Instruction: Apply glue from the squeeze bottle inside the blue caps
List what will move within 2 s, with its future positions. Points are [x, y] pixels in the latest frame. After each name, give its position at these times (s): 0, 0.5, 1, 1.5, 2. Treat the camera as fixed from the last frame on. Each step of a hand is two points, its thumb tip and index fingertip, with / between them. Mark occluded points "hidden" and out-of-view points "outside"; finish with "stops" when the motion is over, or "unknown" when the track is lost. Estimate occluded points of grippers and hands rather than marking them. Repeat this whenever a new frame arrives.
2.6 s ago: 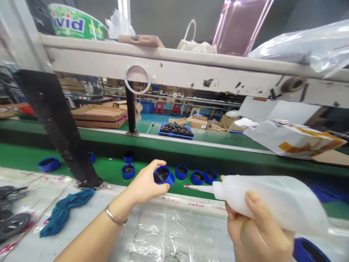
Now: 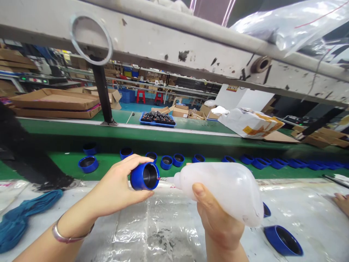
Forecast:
blue round cap: [145, 177] [146, 175] [152, 175] [160, 189] [162, 189]
left hand: [152, 187]/[154, 165] [153, 186]/[154, 162] [156, 190]/[159, 162] [163, 206]/[171, 173] [169, 213]/[170, 177]

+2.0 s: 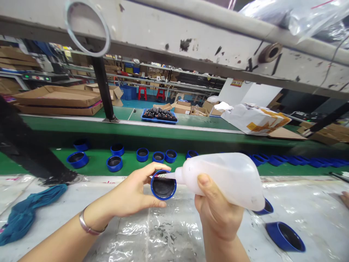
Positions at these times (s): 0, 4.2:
left hand: [170, 208]/[171, 173] [155, 196]/[156, 171]
right hand: [196, 175]/[203, 173] [203, 167]/[220, 154]

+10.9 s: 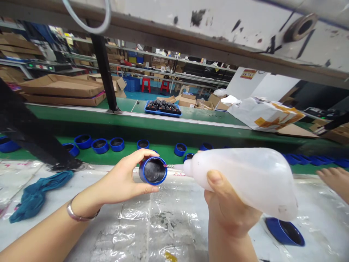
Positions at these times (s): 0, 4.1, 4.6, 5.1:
blue round cap: [153, 171] [110, 212] stops
blue round cap: hidden outside [53, 202] [53, 202]
left hand: [159, 188]/[158, 160] [25, 155]/[19, 147] [112, 153]/[118, 135] [128, 153]/[129, 130]

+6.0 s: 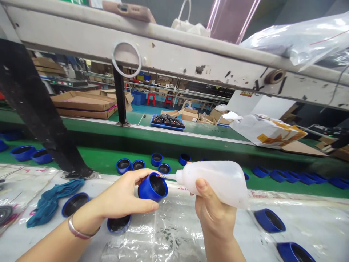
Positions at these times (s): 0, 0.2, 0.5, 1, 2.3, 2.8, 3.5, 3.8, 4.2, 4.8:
translucent white squeeze bottle: [214, 182] [216, 183] [219, 184] [218, 186] [225, 189] [229, 191] [232, 199] [230, 199] [221, 194] [223, 187]
blue round cap: [153, 188] [153, 188] [152, 188] [152, 189] [151, 188] [150, 187] [153, 184] [157, 185] [164, 197] [167, 200]
left hand: [158, 209]/[162, 182] [157, 208]/[161, 181] [157, 208]/[161, 180] [156, 209]/[161, 180] [154, 208]/[159, 178] [154, 204]/[160, 175] [158, 195]/[161, 171] [159, 198]/[164, 171] [166, 212]/[174, 180] [171, 225]/[173, 186]
right hand: [194, 178]/[199, 173] [195, 181]/[200, 174] [198, 180]/[200, 178] [193, 185]/[196, 181] [199, 191]/[207, 184] [200, 191]/[205, 191] [201, 195]/[211, 200] [197, 199]/[204, 199] [194, 192]/[202, 186] [198, 183]/[205, 181]

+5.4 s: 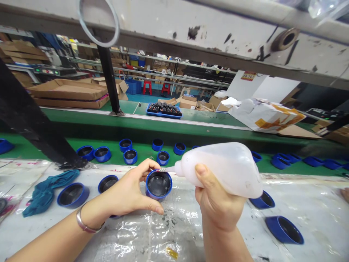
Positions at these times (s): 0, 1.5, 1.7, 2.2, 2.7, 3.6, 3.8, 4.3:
translucent white squeeze bottle: [221, 168] [247, 160] [244, 160] [249, 160] [246, 158] [212, 164] stops
blue round cap: [159, 185] [134, 145] stops
blue round cap: [125, 145] [125, 145] [125, 145] [118, 141] [111, 138] [144, 172] [146, 175] [145, 175]
right hand: [198, 168]/[204, 162] [232, 155]/[229, 155] [230, 155]/[226, 158] [234, 154]/[230, 154] [232, 154]/[230, 152] [196, 161]/[200, 164] [193, 161]/[196, 162] [190, 165]/[194, 166]

